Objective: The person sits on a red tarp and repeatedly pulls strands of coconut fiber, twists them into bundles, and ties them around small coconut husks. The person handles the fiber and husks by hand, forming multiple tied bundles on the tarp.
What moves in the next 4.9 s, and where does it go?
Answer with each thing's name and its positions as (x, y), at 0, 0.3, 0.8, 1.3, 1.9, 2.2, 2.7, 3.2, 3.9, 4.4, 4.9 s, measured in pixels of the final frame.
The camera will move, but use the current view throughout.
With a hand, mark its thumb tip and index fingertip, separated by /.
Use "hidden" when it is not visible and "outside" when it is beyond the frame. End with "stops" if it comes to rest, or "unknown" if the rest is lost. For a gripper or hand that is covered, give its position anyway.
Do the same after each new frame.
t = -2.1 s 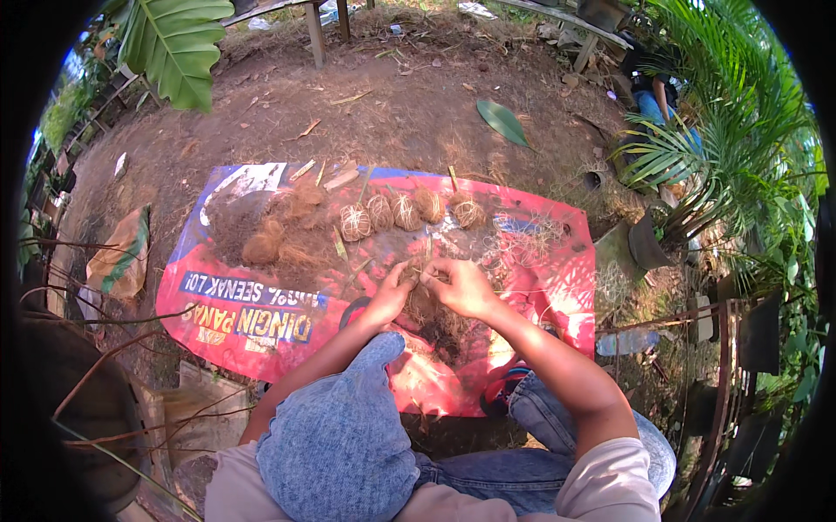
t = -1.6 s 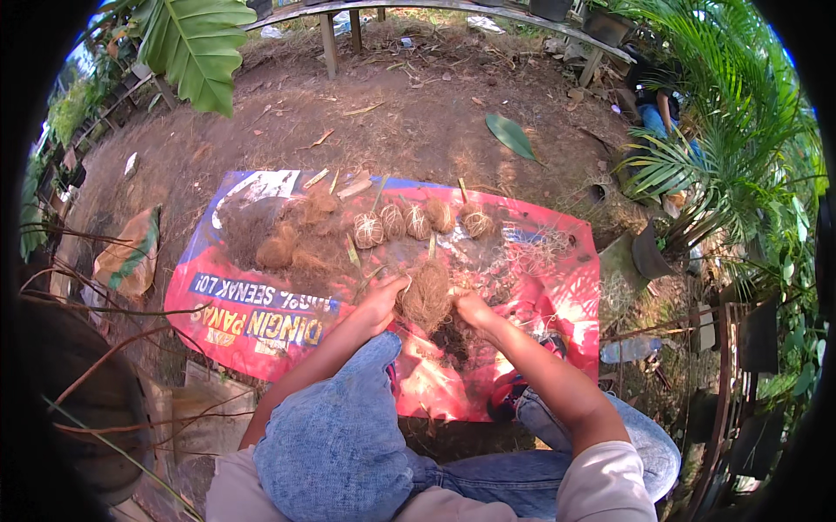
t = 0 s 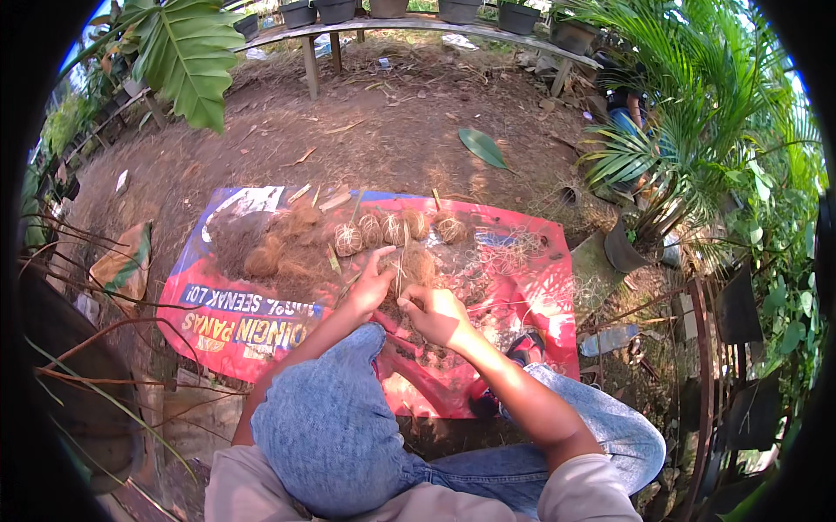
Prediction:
coconut fiber ball with stem: (415, 269) (408, 271) (413, 289) (408, 285) (417, 304) (401, 280) (417, 294) (412, 271) (415, 280) (412, 304) (413, 305)
pale twine strand: (400, 279) (423, 303) (418, 256) (404, 275) (426, 275) (399, 278) (428, 265) (394, 282) (399, 282) (418, 282) (412, 284)
left hand: (398, 268)/(399, 247) (393, 262)/(403, 248) (405, 272)/(426, 276) (404, 272)/(419, 274) (410, 280)/(420, 278) (401, 272)/(407, 265) (410, 268)/(421, 264) (395, 250)/(408, 248) (398, 260)/(414, 263) (412, 272)/(417, 271) (411, 272)/(417, 270)
right hand: (408, 297)/(410, 299) (424, 302)/(417, 308) (422, 260)/(421, 267) (408, 297)/(411, 292) (439, 272)/(443, 278) (405, 293)/(405, 294) (445, 274)/(441, 279) (400, 315)/(397, 321) (401, 315)/(405, 316) (432, 278)/(430, 286) (443, 293)/(445, 301)

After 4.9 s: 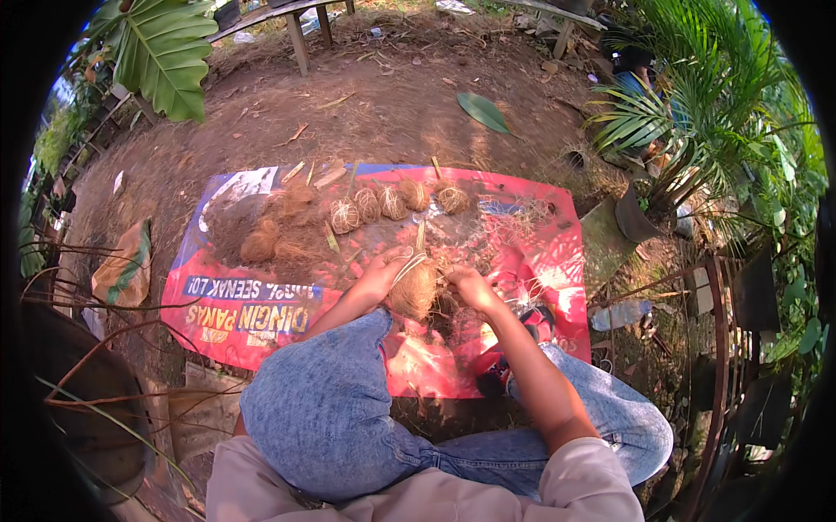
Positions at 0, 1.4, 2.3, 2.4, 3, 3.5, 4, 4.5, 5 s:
coconut fiber ball with stem: (413, 288) (412, 282) (424, 266) (426, 249) (430, 246) (403, 257) (416, 247) (423, 265) (421, 260)
pale twine strand: (411, 265) (406, 260) (421, 252) (409, 244) (431, 272) (439, 259) (398, 263) (430, 253) (432, 250)
left hand: (408, 254)/(415, 251) (403, 246)/(408, 245) (412, 239)/(417, 233) (405, 231)/(415, 227) (407, 219)/(435, 226) (386, 229)/(416, 229) (388, 226)/(413, 225) (411, 246)/(432, 256) (397, 227)/(424, 236)
right hand: (444, 274)/(446, 281) (444, 265)/(444, 275) (435, 257)/(432, 263) (415, 276)/(415, 274) (435, 283)/(433, 268) (442, 261)/(440, 262) (407, 290)/(408, 289) (441, 246)/(442, 256) (448, 256)/(447, 264)

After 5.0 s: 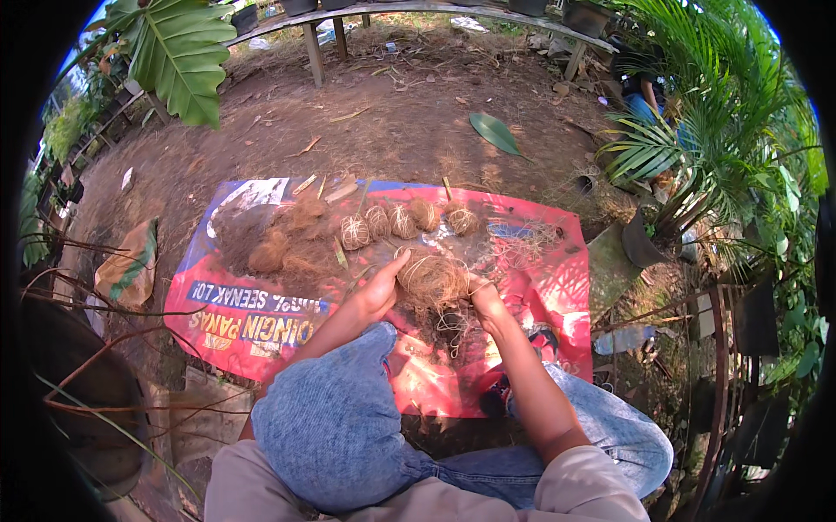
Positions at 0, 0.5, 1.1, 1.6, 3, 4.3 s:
coconut fiber ball with stem: (431, 282) (408, 272) (367, 250) (414, 259) (410, 254) (390, 251)
pale twine strand: (441, 271) (444, 262) (454, 264) (405, 258) (393, 272) (390, 273)
left hand: (410, 248)/(435, 258) (394, 253)/(390, 248) (346, 234)/(366, 233) (383, 229)/(410, 231) (387, 234)/(410, 240) (363, 244)/(387, 242)
right hand: (457, 279)/(456, 286) (486, 241)/(463, 258) (545, 291)/(539, 294) (424, 301)/(421, 291) (396, 302)/(396, 312) (404, 300)/(408, 306)

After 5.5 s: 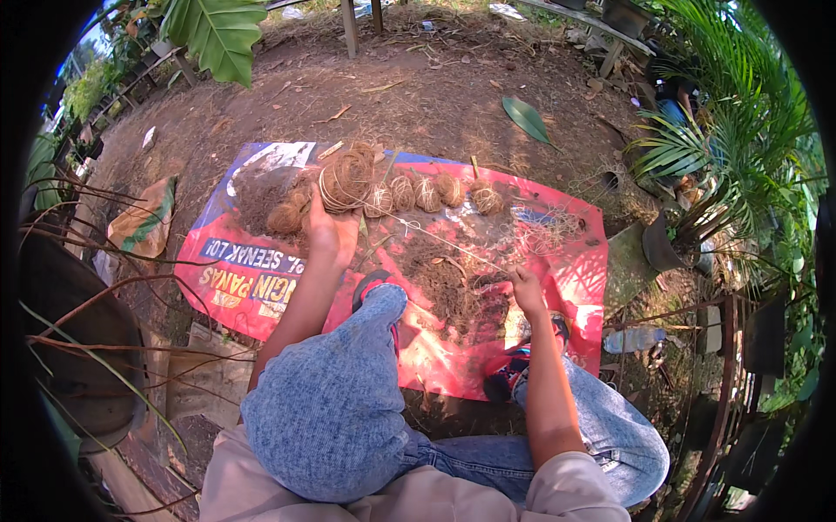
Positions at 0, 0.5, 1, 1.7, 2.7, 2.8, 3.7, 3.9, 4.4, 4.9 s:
coconut fiber ball with stem: (347, 180) (415, 185) (405, 187) (363, 208) (348, 164) (358, 162) (413, 245) (439, 219) (427, 234) (395, 193)
pale twine strand: (438, 238) (418, 238) (422, 228) (430, 209) (411, 234) (399, 249) (410, 242) (407, 256) (437, 226) (411, 241)
left hand: (312, 183)/(333, 167) (369, 171)/(403, 168) (363, 176)/(393, 173) (333, 197)/(351, 194) (322, 167)/(337, 156) (332, 162)/(350, 152) (420, 230)/(418, 227) (412, 205)/(426, 207) (416, 214)/(414, 212) (365, 179)/(391, 180)
right hand: (507, 269)/(505, 276) (444, 267)/(448, 240) (445, 251)/(439, 255) (513, 233)/(503, 244) (462, 263)/(468, 282) (444, 277)/(452, 292) (427, 266)/(420, 269) (407, 298)/(404, 301) (460, 239)/(455, 253) (450, 267)/(448, 282)

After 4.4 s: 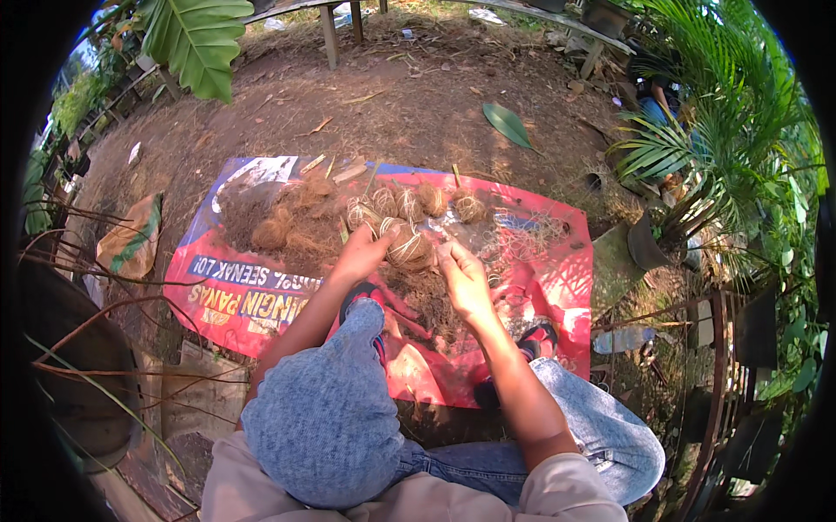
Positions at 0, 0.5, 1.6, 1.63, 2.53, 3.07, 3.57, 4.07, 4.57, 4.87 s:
coconut fiber ball with stem: (409, 247) (375, 207) (406, 288) (407, 286) (455, 225) (441, 221) stops
pale twine strand: (418, 239) (394, 253) (410, 277) (408, 276) (455, 223) (441, 219) stops
left hand: (397, 227)/(395, 225) (345, 195)/(370, 194) (411, 271)/(390, 269) (411, 268)/(391, 269) (404, 262)/(400, 243) (421, 270)/(428, 245) (371, 250)/(388, 232) (376, 247)/(398, 225) (380, 261)/(406, 239) (396, 238)/(422, 209)
right hand: (441, 251)/(437, 265) (434, 278)/(433, 292) (428, 268)/(428, 267) (425, 269)/(430, 260) (451, 227)/(461, 218) (433, 229)/(458, 215) unknown

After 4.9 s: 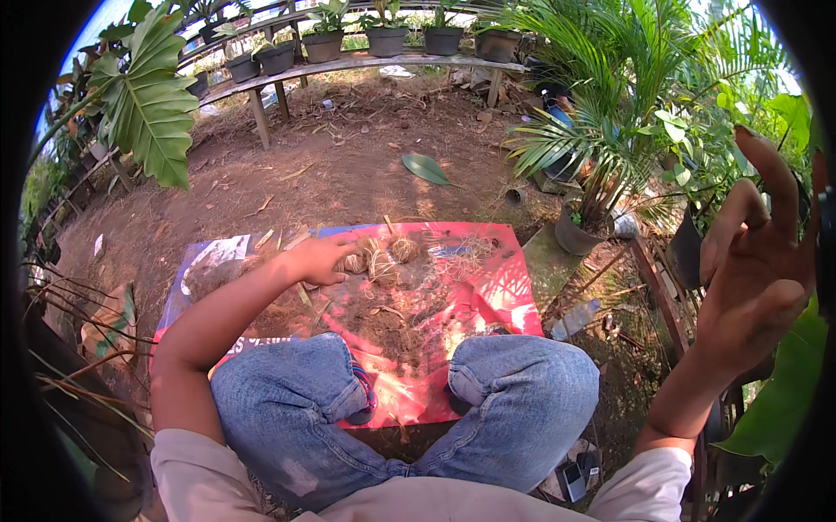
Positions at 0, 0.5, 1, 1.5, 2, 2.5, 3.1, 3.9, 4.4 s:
left hand: (342, 281)/(358, 253) (357, 325)/(378, 296) (363, 331)/(383, 303) (363, 332)/(384, 303) (365, 334)/(387, 305) (372, 396)/(405, 375) (371, 387)/(406, 368) (359, 366)/(383, 348) (352, 360)/(379, 346)
right hand: (788, 277)/(780, 144) (754, 360)/(766, 229) unknown

